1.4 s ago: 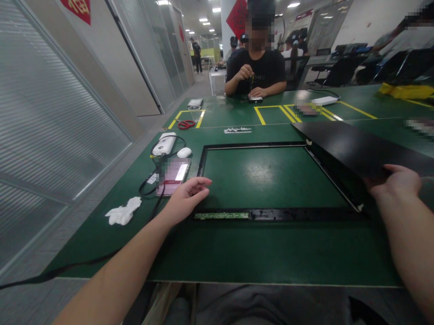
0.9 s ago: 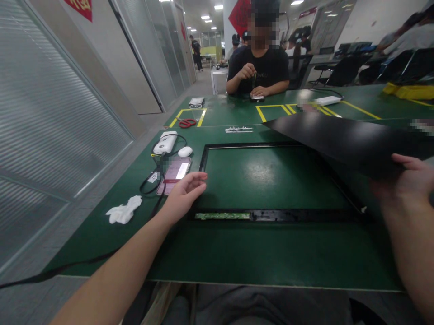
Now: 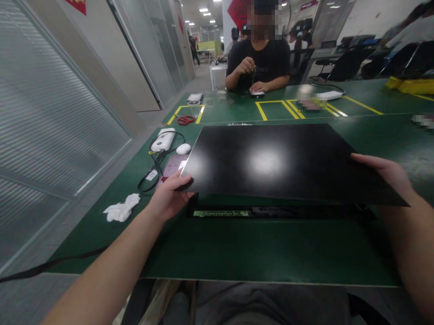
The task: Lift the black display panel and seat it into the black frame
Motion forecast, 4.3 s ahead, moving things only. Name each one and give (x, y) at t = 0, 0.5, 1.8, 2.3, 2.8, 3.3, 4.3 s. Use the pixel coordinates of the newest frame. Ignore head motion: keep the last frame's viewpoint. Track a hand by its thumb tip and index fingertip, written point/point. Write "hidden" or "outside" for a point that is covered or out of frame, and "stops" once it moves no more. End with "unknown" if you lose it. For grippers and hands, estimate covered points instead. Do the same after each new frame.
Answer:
black display panel: (278, 162) (263, 150) (252, 155) (254, 157) (257, 157) (262, 158) (270, 162)
left hand: (194, 178)/(197, 161) (197, 177)/(198, 161) (197, 178)/(191, 152) (197, 178)/(193, 154) (204, 185)/(196, 159) (208, 188)/(199, 161) (209, 191)/(202, 166)
right hand: (348, 160)/(344, 157) (364, 155)/(347, 144) (410, 137)/(342, 139) (416, 134)/(340, 141) (390, 139)/(350, 143) (353, 155)/(353, 148) (337, 168)/(343, 152)

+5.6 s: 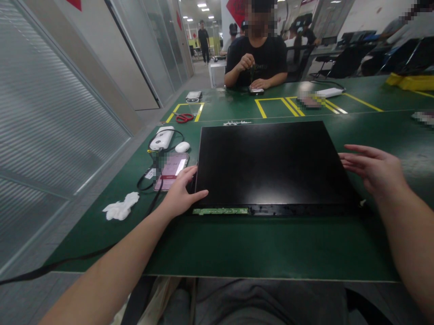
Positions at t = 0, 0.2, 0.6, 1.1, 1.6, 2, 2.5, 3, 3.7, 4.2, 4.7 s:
black display panel: (270, 162) (269, 163) (268, 164) (267, 167) (267, 166) (267, 166) (267, 167) (267, 167) (265, 169) stops
right hand: (341, 160)/(345, 149) (346, 159)/(345, 150) (345, 160)/(342, 151) (346, 156)/(339, 153) (356, 155)/(342, 152) (356, 153)/(341, 152) (354, 153)/(341, 153) (353, 152)/(340, 153) (349, 152)/(335, 155) (345, 152)/(333, 157) (345, 152)/(332, 157)

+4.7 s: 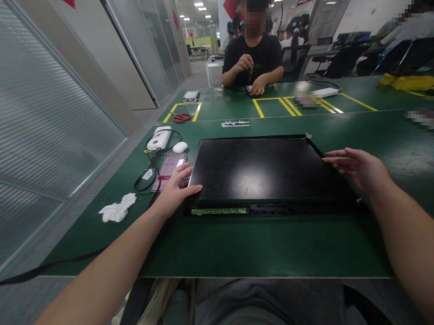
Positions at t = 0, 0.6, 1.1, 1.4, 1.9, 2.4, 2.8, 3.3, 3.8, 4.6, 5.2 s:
right hand: (341, 151)/(329, 156) (339, 152)/(327, 157) (336, 153)/(327, 158) (333, 155)/(324, 160) (328, 158)/(322, 162) (323, 160)/(323, 163) (322, 161)/(324, 164) stops

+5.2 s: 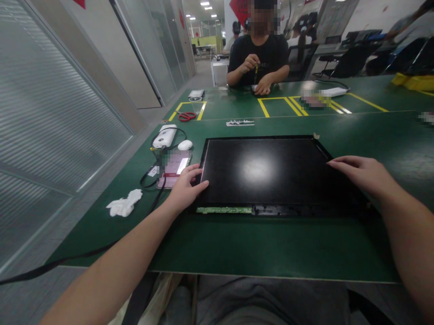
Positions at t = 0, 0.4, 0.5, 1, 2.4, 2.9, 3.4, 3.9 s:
left hand: (208, 182)/(206, 173) (207, 182)/(206, 173) (207, 182)/(204, 169) (213, 200)/(213, 174) (210, 199)/(212, 176) (204, 184)/(206, 169) (200, 182)/(203, 161) (200, 175)/(194, 163)
right hand: (330, 165)/(330, 166) (330, 164)/(330, 166) (331, 164)/(330, 166) (331, 164)/(329, 166) (331, 165)/(331, 167) (340, 163)/(338, 165) (339, 169)/(338, 169) (338, 169)/(338, 169)

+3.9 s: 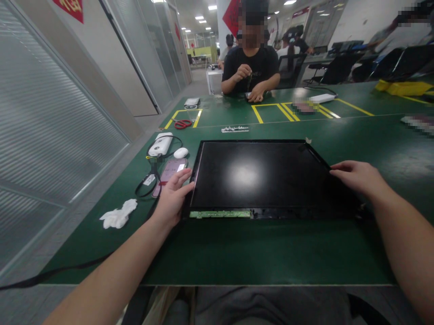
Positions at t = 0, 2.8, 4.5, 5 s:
black display panel: (263, 172) (260, 166) hidden (374, 141)
left hand: (196, 183)/(190, 170) (199, 187)/(199, 165) (218, 228)/(227, 194) (219, 227)/(228, 197)
right hand: (330, 171)/(331, 172) (331, 159)/(326, 166) unknown

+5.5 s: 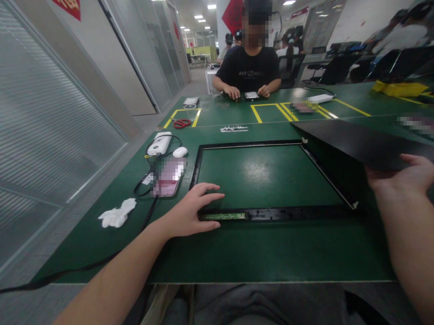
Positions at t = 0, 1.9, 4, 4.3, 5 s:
black display panel: (366, 144) (358, 137) (249, 167) (249, 167) (257, 172)
left hand: (217, 226)/(227, 198) (216, 211)/(222, 187) (181, 168)/(178, 165) (181, 169)/(178, 165) (193, 174)/(189, 170)
right hand: (396, 156)/(391, 147) (397, 153)/(405, 151) unknown

